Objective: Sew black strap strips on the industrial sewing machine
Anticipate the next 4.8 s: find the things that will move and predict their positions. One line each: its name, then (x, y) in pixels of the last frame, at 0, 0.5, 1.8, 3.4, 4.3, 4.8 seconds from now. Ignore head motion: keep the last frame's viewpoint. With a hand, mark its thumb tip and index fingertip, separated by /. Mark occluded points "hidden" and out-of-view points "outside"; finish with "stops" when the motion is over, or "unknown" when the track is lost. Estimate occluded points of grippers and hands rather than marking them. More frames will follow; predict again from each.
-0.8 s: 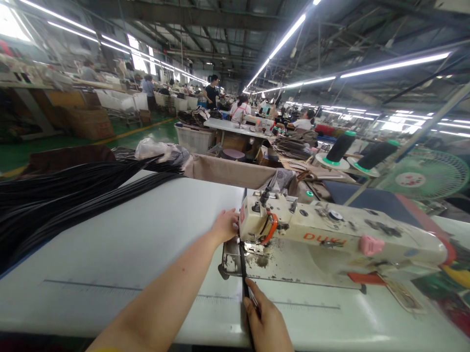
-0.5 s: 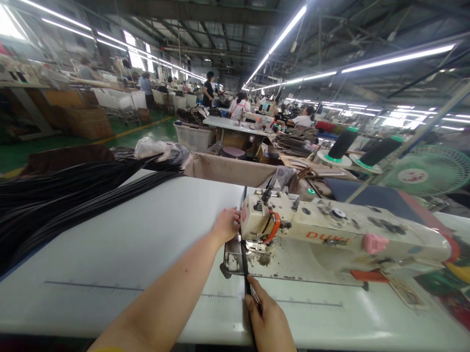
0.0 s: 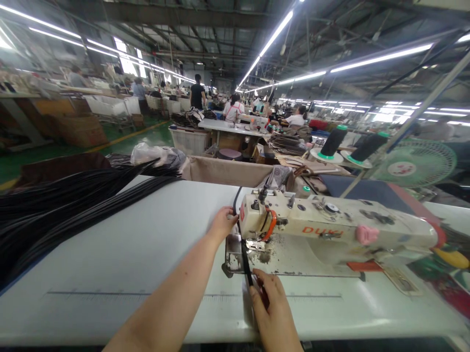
black strap strip: (236, 199) (209, 208) (185, 225) outside hidden hidden
black strap strip: (248, 269) (245, 259) (241, 239) hidden (223, 277) (193, 292)
small thread snips: (258, 285) (229, 269) hidden hidden hidden hidden
left hand: (236, 216)/(236, 218) (215, 227)/(212, 230) (167, 268)/(171, 265) outside (206, 266)/(212, 267) (205, 257)/(210, 256)
right hand: (254, 285)/(251, 271) (234, 272)/(228, 284) (247, 278)/(243, 258) unknown

